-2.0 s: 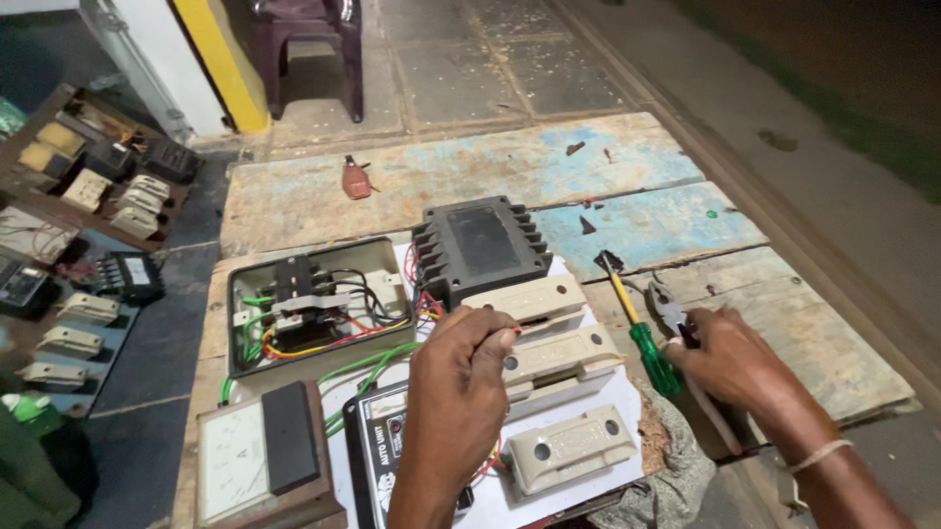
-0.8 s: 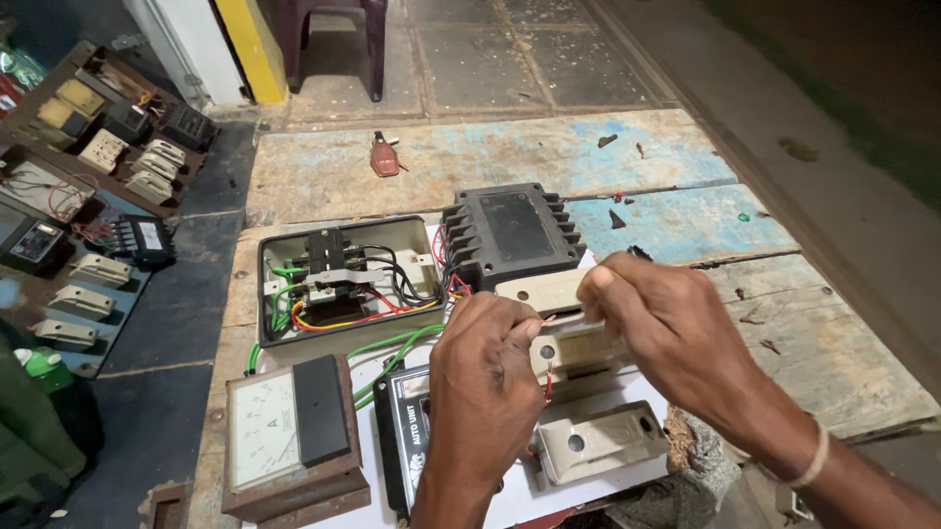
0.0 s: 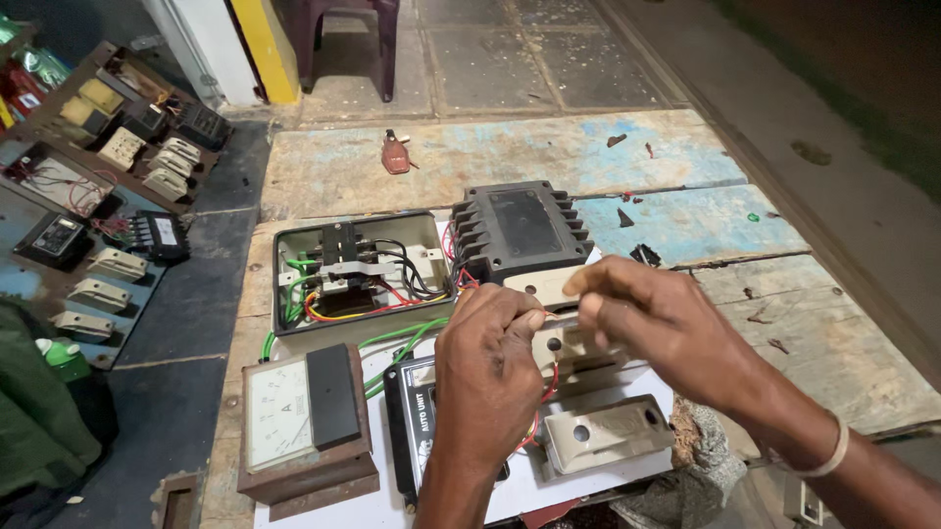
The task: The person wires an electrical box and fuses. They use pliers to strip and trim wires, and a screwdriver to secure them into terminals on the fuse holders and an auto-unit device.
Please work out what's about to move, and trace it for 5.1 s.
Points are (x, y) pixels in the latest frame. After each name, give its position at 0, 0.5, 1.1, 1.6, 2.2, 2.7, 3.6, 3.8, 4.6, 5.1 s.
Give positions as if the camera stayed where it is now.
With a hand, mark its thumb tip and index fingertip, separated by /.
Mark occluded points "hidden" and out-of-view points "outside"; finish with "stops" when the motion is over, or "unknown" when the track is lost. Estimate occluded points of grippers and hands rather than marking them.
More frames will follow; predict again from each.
red wire: (550, 314) (554, 312) (553, 313) (549, 313) (545, 314) (495, 282) stops
red wire: (554, 381) (554, 381) (554, 381) (554, 381) (554, 381) (556, 396) (574, 394) stops
left hand: (526, 322)/(538, 315) (533, 325)/(544, 320) (530, 327)/(544, 319) (528, 327)/(540, 319) (532, 319)/(541, 312) (531, 361)/(521, 313) (562, 402)/(565, 398) (562, 405)/(563, 400) (558, 404)/(557, 403) (550, 405)/(565, 408)
right hand: (588, 301)/(575, 312) (567, 293)/(573, 332) (567, 328)/(566, 314) (576, 330)/(566, 304) (597, 313)/(599, 361) (577, 374)/(562, 385) (619, 377)/(609, 370) (602, 404)/(591, 381) (597, 401)/(597, 379) (600, 361)/(595, 411)

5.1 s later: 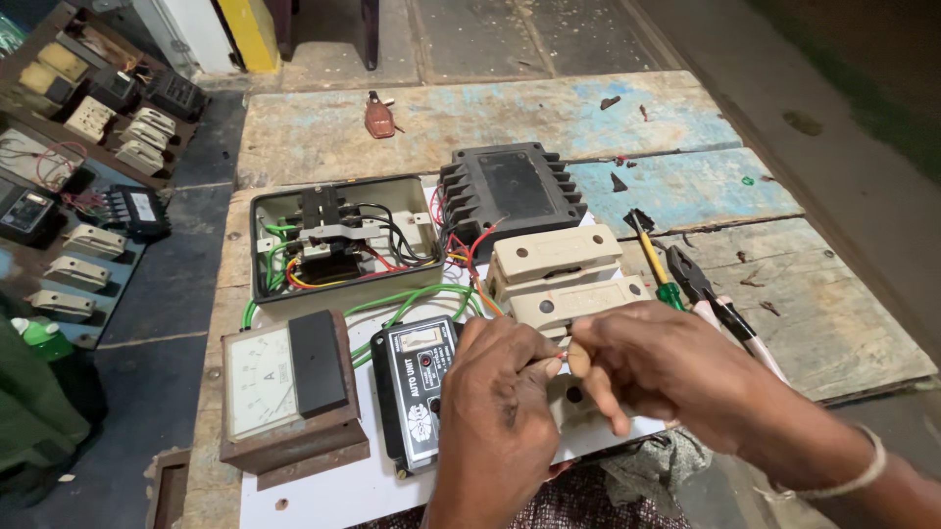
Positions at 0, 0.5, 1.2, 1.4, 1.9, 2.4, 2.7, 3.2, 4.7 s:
red wire: (560, 356) (555, 360) (559, 355) (559, 353) (561, 357) (544, 339) stops
red and yellow wire pair: (516, 399) (516, 399) (516, 399) (516, 399) (516, 399) (516, 399) (537, 396) (573, 392) (591, 391)
left hand: (538, 369)/(553, 371) (542, 370)/(539, 370) (547, 366)/(546, 363) (532, 374)/(539, 365) (548, 365)/(554, 368) (537, 409)/(493, 330) (550, 396)/(527, 357) (551, 420)/(564, 382) (573, 409)/(580, 380)
right hand: (590, 326)/(584, 375) (564, 365)/(588, 366) (594, 359)/(578, 347) (571, 348)/(576, 380) (573, 360)/(590, 363) (609, 327)/(634, 367) (590, 391)/(598, 373) (602, 409)/(595, 363) (610, 367)/(616, 418)

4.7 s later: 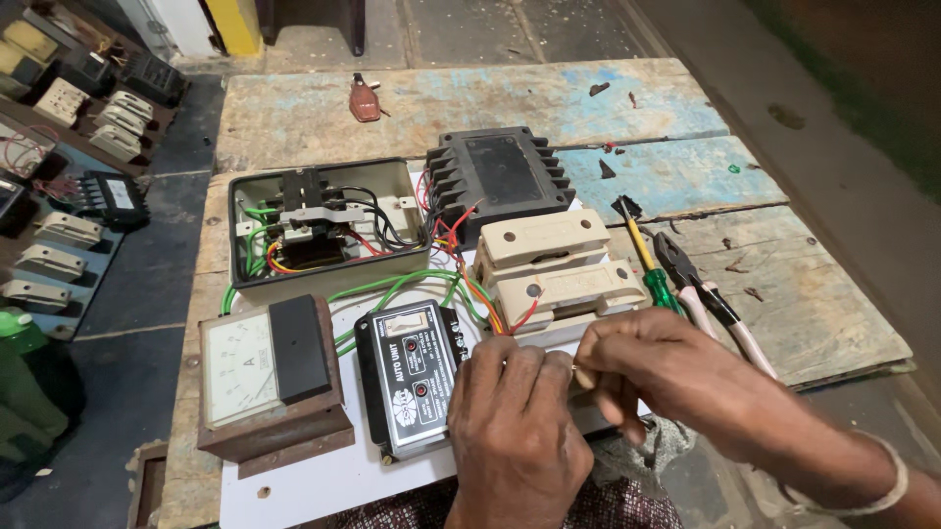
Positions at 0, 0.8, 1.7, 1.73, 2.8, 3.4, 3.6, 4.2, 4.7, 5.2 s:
pink-handled pliers: (700, 291) (700, 291) (700, 291) (700, 291) (700, 291) (700, 291) (699, 282) (768, 300) (689, 399) (693, 386)
red and yellow wire pair: (572, 367) (574, 366) (571, 362) (574, 362) (568, 362) (551, 349) (557, 345) (571, 364) stops
left hand: (554, 386)/(562, 358) (554, 388)/(564, 360) (550, 383)/(564, 364) (549, 384)/(565, 364) (555, 382)/(558, 363) (513, 386)/(536, 342) (526, 378)/(540, 345) (538, 388)/(557, 369) (542, 385)/(563, 358) (536, 393)/(560, 368)
right hand: (591, 347)/(597, 397) (589, 359)/(602, 397) (595, 350)/(613, 387) (601, 347)/(618, 383) (578, 362)/(597, 376) (689, 322)/(708, 333) (675, 335)/(707, 311) (726, 358)/(701, 346) (714, 437)/(692, 348) (731, 427)/(725, 348)

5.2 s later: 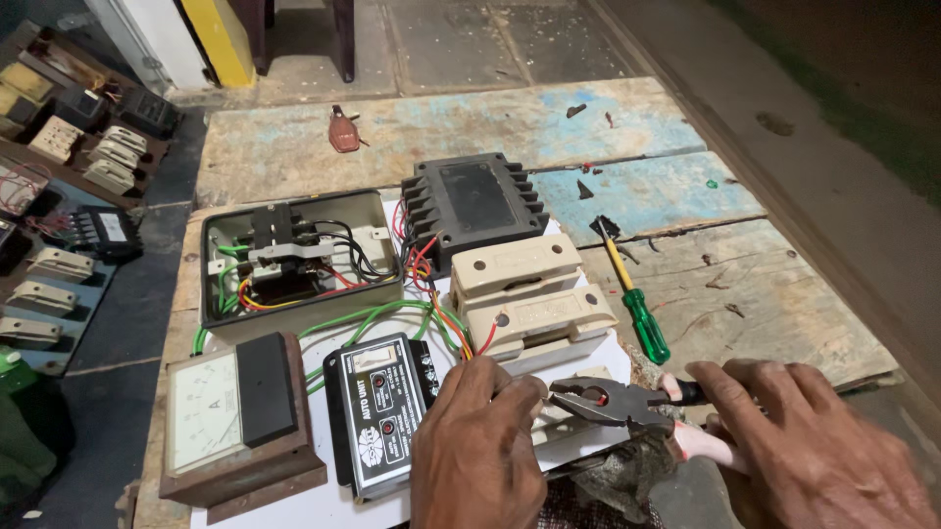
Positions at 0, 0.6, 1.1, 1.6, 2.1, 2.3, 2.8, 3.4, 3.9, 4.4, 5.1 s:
pink-handled pliers: (670, 414) (663, 415) (671, 414) (672, 479) (679, 439) (661, 433) (656, 477) (660, 439) (659, 482) (679, 453) (669, 459)
red and yellow wire pair: (548, 395) (545, 396) (552, 395) (545, 407) (546, 400) (546, 399) (529, 401) (539, 404) (538, 406) (506, 383) (510, 393)
left hand: (513, 425)/(537, 398) (515, 425)/(535, 399) (521, 425)/(538, 397) (510, 431)/(534, 402) (514, 422)/(537, 391) (515, 425)/(538, 395) (493, 423)/(524, 398) (508, 426)/(527, 395) (497, 427)/(526, 405) (496, 394)/(517, 378) (492, 385)/(518, 395)
right hand: (723, 451)/(714, 368) (730, 455)/(703, 379) (737, 463)/(715, 365) (727, 518)/(705, 506) (721, 500)/(702, 392) (714, 486)/(699, 386) outside/(680, 516) (709, 485)/(697, 384) (728, 524)/(676, 508) (695, 503)/(672, 463) (689, 509)/(656, 469)

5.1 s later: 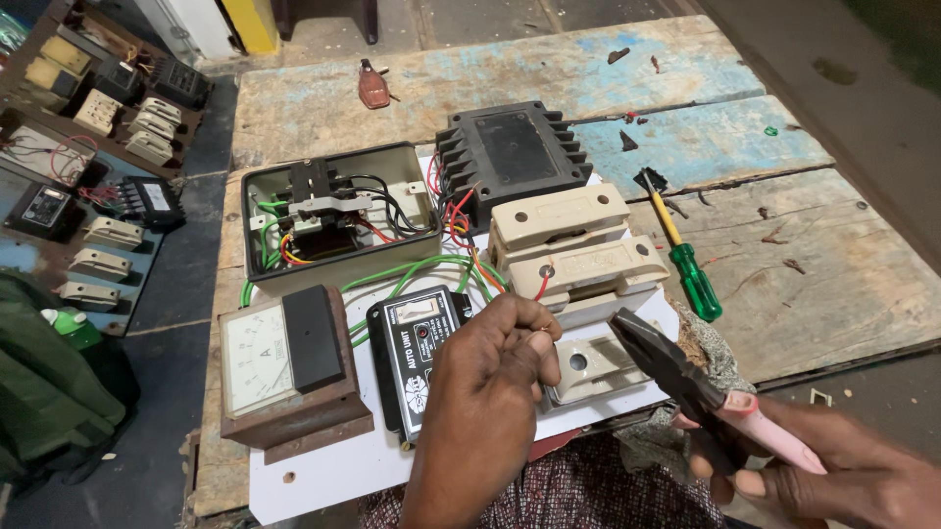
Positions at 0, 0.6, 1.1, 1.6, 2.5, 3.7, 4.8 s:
pink-handled pliers: (719, 411) (776, 293) (742, 289) stops
red and yellow wire pair: (554, 342) (550, 329) (550, 329) (559, 334) (567, 344) (574, 348) (574, 349)
left hand: (535, 334)/(562, 345) (543, 339)/(554, 333) (540, 336)/(560, 337) (546, 337)/(562, 347) (552, 344)/(562, 352) (555, 351)/(562, 356) (551, 356)/(553, 360)
right hand: (736, 463)/(699, 424) (772, 336)/(785, 302) (710, 321)/(699, 300) (580, 342)/(575, 337) (592, 360)/(586, 331) (602, 361)/(593, 332) (589, 341)/(598, 374)

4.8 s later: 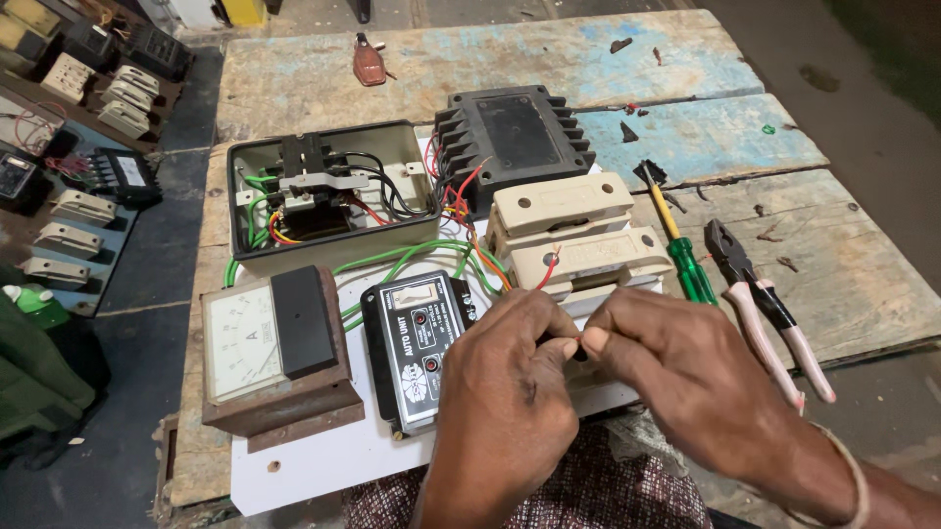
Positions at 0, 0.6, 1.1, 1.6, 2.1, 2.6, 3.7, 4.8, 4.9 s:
pink-handled pliers: (750, 288) (750, 288) (750, 288) (747, 288) (779, 349) (706, 374) (742, 392) (751, 416) (740, 409)
red wire: (548, 272) (548, 272) (556, 293) (571, 297) (569, 310) (570, 321) (585, 345) (583, 351) (580, 353)
left hand: (555, 348)/(558, 352) (564, 350)/(577, 356) (543, 318)/(558, 295) (557, 307)/(567, 308) (546, 328)/(568, 330) (544, 338)/(570, 329) (545, 353)/(570, 350) (525, 368)/(570, 360) (527, 367)/(563, 363)
right hand: (592, 333)/(599, 367) (597, 348)/(609, 341) (700, 277)/(708, 275) (747, 346)/(780, 312) (758, 413)/(742, 353) (740, 423)/(742, 324) (770, 438)/(756, 339) (744, 479)/(707, 406) (754, 462)/(744, 368)

